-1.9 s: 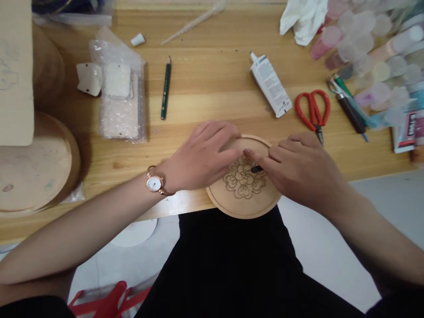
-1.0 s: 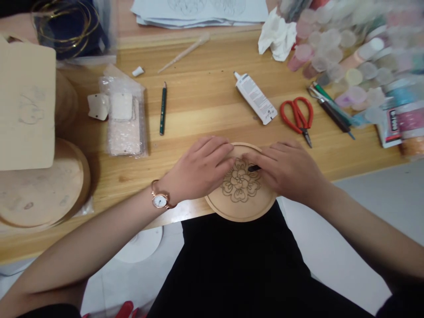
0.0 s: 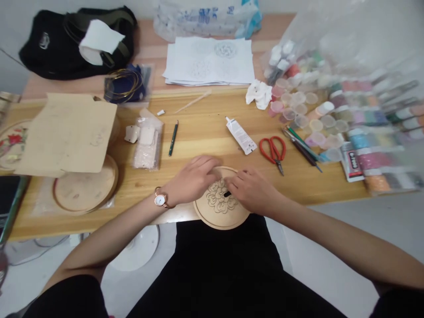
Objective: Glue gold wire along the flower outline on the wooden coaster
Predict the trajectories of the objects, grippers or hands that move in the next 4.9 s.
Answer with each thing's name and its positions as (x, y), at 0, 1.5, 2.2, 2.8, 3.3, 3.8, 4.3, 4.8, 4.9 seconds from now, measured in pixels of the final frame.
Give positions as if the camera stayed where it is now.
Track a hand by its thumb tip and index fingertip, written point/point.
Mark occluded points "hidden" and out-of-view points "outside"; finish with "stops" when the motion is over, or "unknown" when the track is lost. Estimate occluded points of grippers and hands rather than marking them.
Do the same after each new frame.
black tweezers: (227, 193) (223, 195) (222, 192) (222, 191) (222, 191) (222, 190) (222, 189) (219, 194) (219, 194)
left hand: (215, 178)/(219, 178) (196, 194)/(198, 173) (212, 203)/(214, 178) (211, 206)/(218, 183) (214, 201)/(210, 175) (219, 201)/(215, 176) (222, 203)/(209, 173) (225, 204)/(215, 175) (223, 204)/(216, 176)
right hand: (233, 184)/(228, 183) (229, 189)/(218, 181) (227, 192)/(215, 180) (224, 195)/(217, 183) (226, 191)/(215, 180) (227, 191)/(217, 180) (226, 188)/(218, 182) (225, 187)/(224, 187) (227, 187)/(223, 186)

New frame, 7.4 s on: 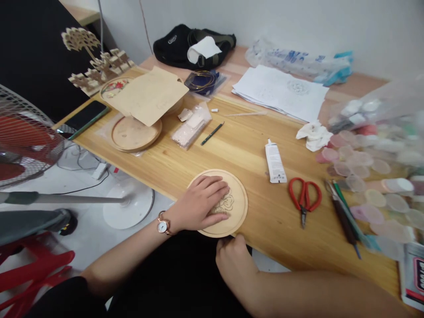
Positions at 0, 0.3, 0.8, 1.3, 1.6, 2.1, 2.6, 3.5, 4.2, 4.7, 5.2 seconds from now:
left hand: (230, 219)/(231, 191) (230, 218)/(231, 192) (229, 216)/(231, 191) (229, 216)/(230, 191) (229, 216)/(231, 191) (231, 227)/(231, 190) (219, 203)/(232, 191) (226, 209)/(230, 190) (222, 204)/(229, 190) (218, 200)/(231, 191) (217, 200)/(231, 190)

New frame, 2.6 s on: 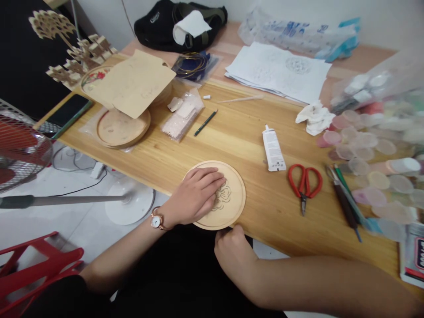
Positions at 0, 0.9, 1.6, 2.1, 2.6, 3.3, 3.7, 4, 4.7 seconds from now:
left hand: (215, 196)/(228, 183) (223, 202)/(226, 182) (219, 197)/(226, 182) (214, 193)/(227, 182) stops

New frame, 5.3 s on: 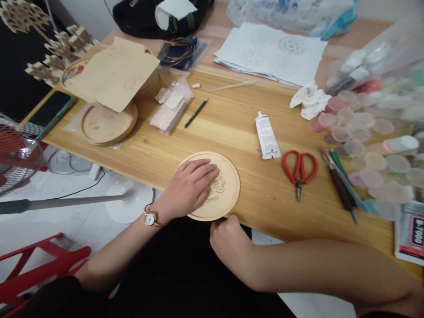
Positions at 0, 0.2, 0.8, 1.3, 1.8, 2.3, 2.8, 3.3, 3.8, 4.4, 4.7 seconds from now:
black tweezers: (221, 219) (221, 219) (223, 220) (227, 176) (232, 130) (235, 133) stops
left hand: (208, 185)/(220, 173) (207, 185)/(219, 172) (210, 180)/(216, 166) (212, 179)/(214, 164) (213, 178)/(216, 162) (220, 181)/(216, 162) (223, 183)/(216, 163) (223, 184)/(216, 163) (224, 184)/(216, 162) (215, 177)/(206, 146) (206, 161)/(213, 143)
right hand: (226, 234)/(223, 239) (226, 235)/(224, 242) (225, 236)/(223, 241) (242, 170)/(236, 167) (237, 132)/(231, 132) (233, 136)/(232, 131) (226, 144)/(223, 144) (220, 157)/(218, 158) stops

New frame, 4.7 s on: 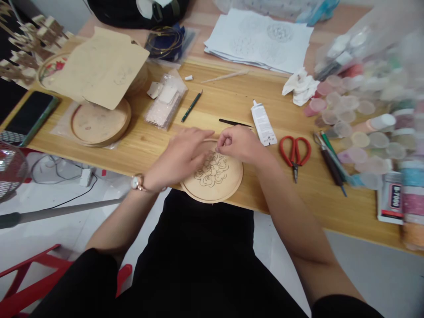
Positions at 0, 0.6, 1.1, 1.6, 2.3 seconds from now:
left hand: (209, 151)/(214, 134) (215, 143)/(216, 140) (210, 146)/(213, 141) (210, 145)/(208, 140) (210, 145)/(206, 139)

